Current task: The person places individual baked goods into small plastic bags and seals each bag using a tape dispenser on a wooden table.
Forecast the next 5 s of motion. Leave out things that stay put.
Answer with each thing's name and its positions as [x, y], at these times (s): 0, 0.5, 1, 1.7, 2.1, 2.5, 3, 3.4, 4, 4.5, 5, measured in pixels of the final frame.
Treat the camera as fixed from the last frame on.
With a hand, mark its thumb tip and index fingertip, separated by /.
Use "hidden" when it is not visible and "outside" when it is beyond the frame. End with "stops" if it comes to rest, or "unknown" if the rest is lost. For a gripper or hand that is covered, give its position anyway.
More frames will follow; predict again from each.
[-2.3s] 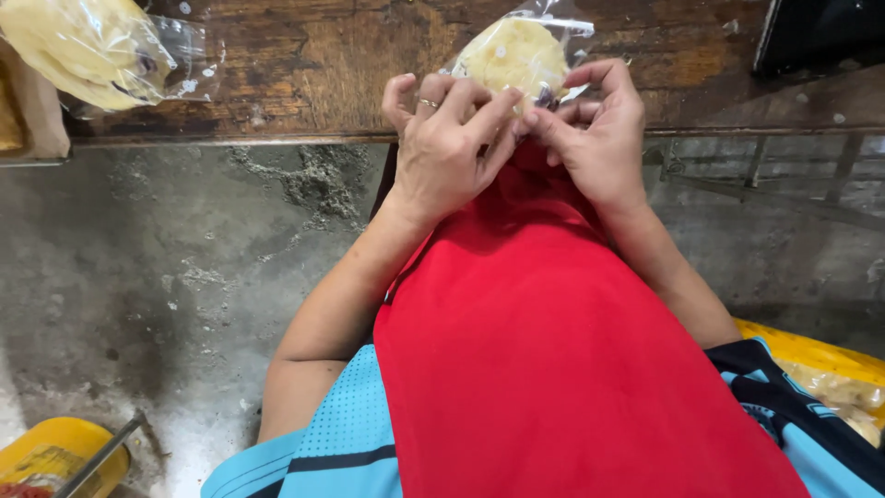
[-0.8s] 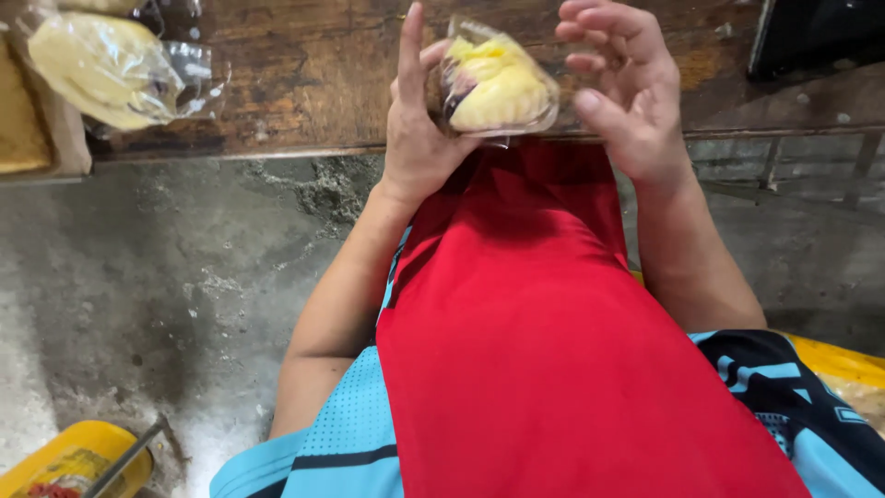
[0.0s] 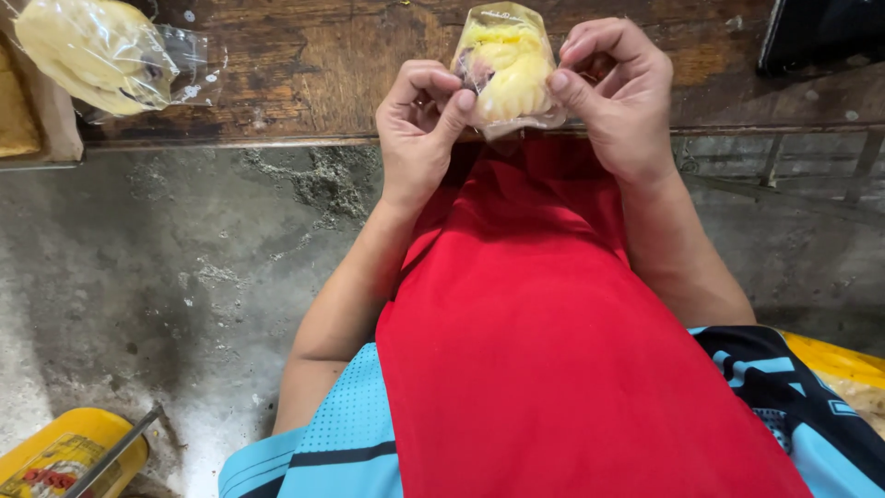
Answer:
yellow pastry with purple filling in clear wrapper: [506, 72] [501, 72] [506, 75] [504, 91] [508, 86] [518, 77] [496, 68] [492, 73] [498, 73] stops
strip of clear tape: hidden hidden hidden hidden hidden hidden hidden [842, 80] [511, 58] [514, 72] hidden
left hand: [468, 99]/[454, 90] [502, 110]/[489, 90] [519, 144]/[502, 87] [494, 94]/[502, 65] [485, 101]/[511, 93] [501, 123]/[507, 96] [480, 122]/[481, 89] [483, 119]/[484, 86] [494, 116]/[502, 83] [497, 118]/[491, 86] [486, 88]/[450, 102]
right hand: [553, 79]/[574, 65] [525, 87]/[540, 78] [535, 123]/[527, 81] [532, 90]/[526, 74] [538, 87]/[537, 93] [644, 59]/[633, 62] outside [835, 107]/[831, 112] [514, 59]/[524, 62] [521, 73]/[540, 63] [534, 86]/[589, 48]

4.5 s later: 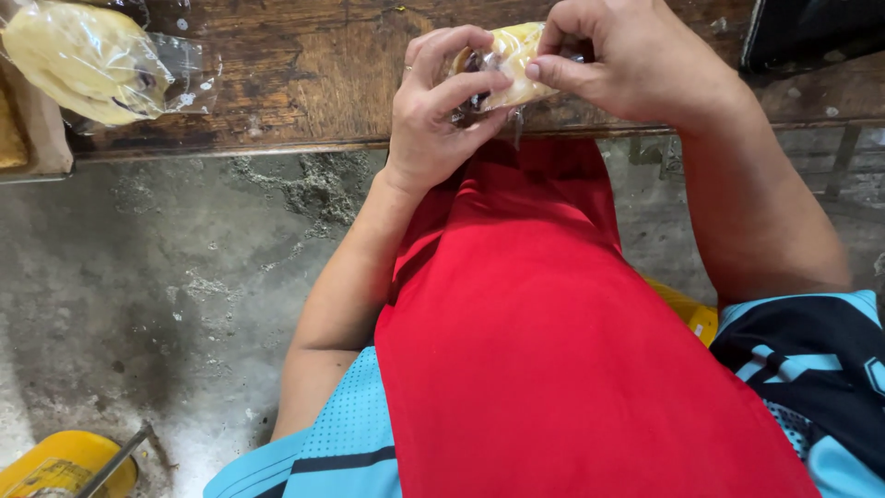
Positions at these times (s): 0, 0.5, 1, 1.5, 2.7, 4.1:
yellow pastry with purple filling in clear wrapper: [509, 65] [513, 65] [506, 67] [510, 58] [519, 84] [507, 79]
left hand: [506, 111]/[502, 79] [496, 82]/[462, 96] [453, 62]/[448, 49] [527, 118]/outside [528, 119]/[496, 21] [457, 111]/[444, 98]
right hand: [530, 66]/[548, 56] [541, 80]/[593, 42] [556, 77]/[551, 25] [533, 91]/[543, 8] [578, 58]/[590, 47] [565, 63]/[576, 53]

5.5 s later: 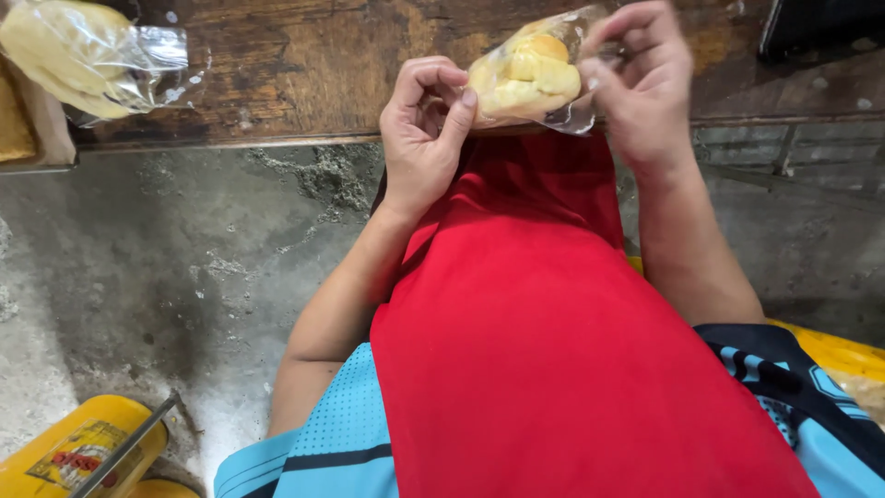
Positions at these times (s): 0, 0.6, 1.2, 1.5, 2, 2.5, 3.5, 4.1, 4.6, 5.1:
strip of clear tape: hidden hidden hidden hidden hidden hidden hidden hidden [881, 56] [572, 105]
left hand: [473, 91]/[461, 78] [515, 106]/[509, 85] [529, 134]/[532, 76] [521, 98]/[523, 77] [524, 116]/[520, 83] [509, 76]/[509, 31] [524, 103]/[535, 82] [526, 104]/[532, 83] [523, 104]/[530, 84] [534, 112]/[543, 94]
right hand: [588, 72]/[612, 40] [544, 83]/[563, 77] [546, 119]/[545, 80] [531, 146]/[540, 85] [529, 105]/[535, 85] [534, 70]/[536, 35] unknown

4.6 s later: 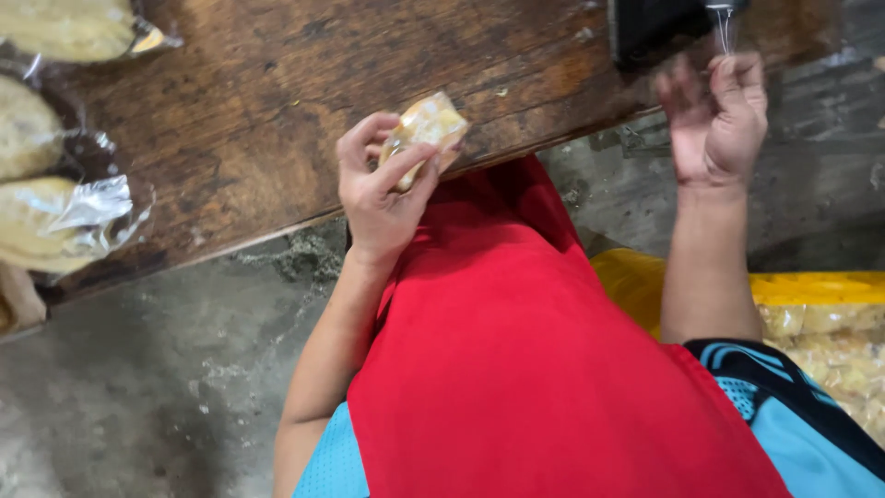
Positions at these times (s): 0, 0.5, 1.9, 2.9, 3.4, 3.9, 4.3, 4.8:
yellow pastry with purple filling in clear wrapper: [422, 136] [432, 138] outside hidden hidden hidden hidden hidden
round pale pastry in clear wrapper: hidden hidden hidden [311, 76] [420, 104] [416, 121] [412, 110] [415, 112]
strip of clear tape: [725, 35] [478, 147] hidden hidden hidden hidden hidden hidden
left hand: [435, 159]/[431, 145] [447, 162]/[445, 149] [391, 138]/[360, 105] [321, 166]/[225, 137] [417, 159]/[408, 154] [380, 145]/[367, 154] [458, 173]/[435, 126] [447, 188]/[417, 135]
right hand: [725, 66]/[725, 68] [493, 141]/[501, 151] outside [406, 102]/[397, 98] [481, 115]/[492, 113] [460, 90]/[477, 106] [456, 85]/[475, 97] [396, 4]/[399, 20]

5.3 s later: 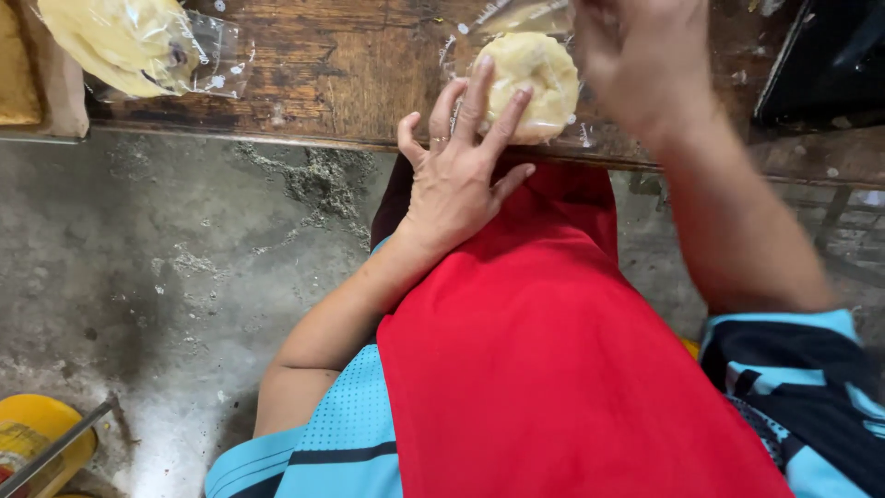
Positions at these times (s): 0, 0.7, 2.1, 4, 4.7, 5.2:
left hand: [525, 168]/[527, 93] [475, 77]/[484, 17] [504, 140]/[521, 105] [519, 71]/[495, 1] [518, 89]/[478, 40] [524, 123]/[504, 20]
right hand: [592, 19]/[576, 12] [565, 105]/[539, 103] outside [562, 99]/[589, 49] [536, 155]/[551, 158] [568, 116]/[579, 80]

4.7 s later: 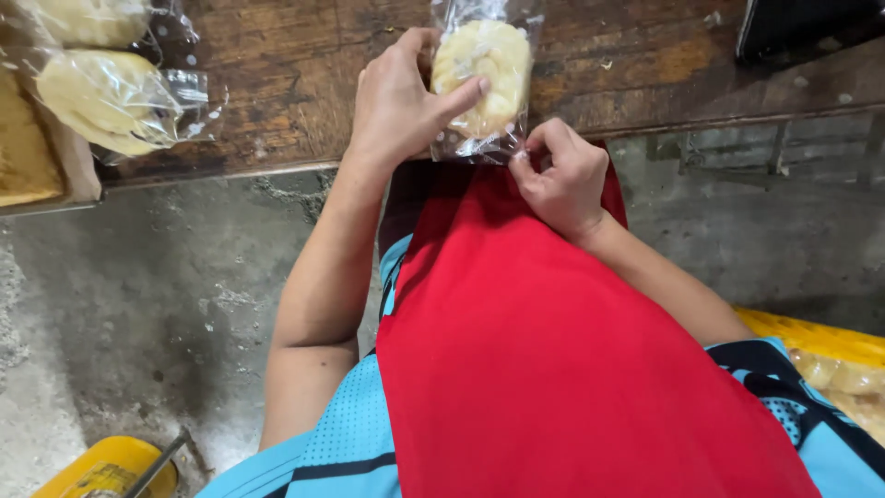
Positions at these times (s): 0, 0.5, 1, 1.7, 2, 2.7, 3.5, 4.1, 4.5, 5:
round pale pastry in clear wrapper: [481, 77] [495, 77] [475, 101] [474, 107] [487, 99] [499, 109] [497, 106] [493, 103] [499, 98] [486, 85]
left hand: [482, 81]/[437, 38] [492, 115]/[454, 15] [498, 142]/[461, 57] [504, 138]/[470, 60] [496, 137]/[471, 66] [505, 141]/[489, 70] [498, 140]/[485, 69] [499, 124]/[482, 64] [500, 121]/[484, 62] [489, 120]/[471, 57]
right hand: [516, 144]/[531, 144] [538, 99]/[545, 60] [533, 77]/[530, 36] [503, 108]/[512, 97] [722, 150]/[720, 147] [515, 124]/[527, 96] [607, 149]/[617, 117] [533, 136]/[537, 127] [663, 173]/[632, 117] [630, 220]/[650, 209]

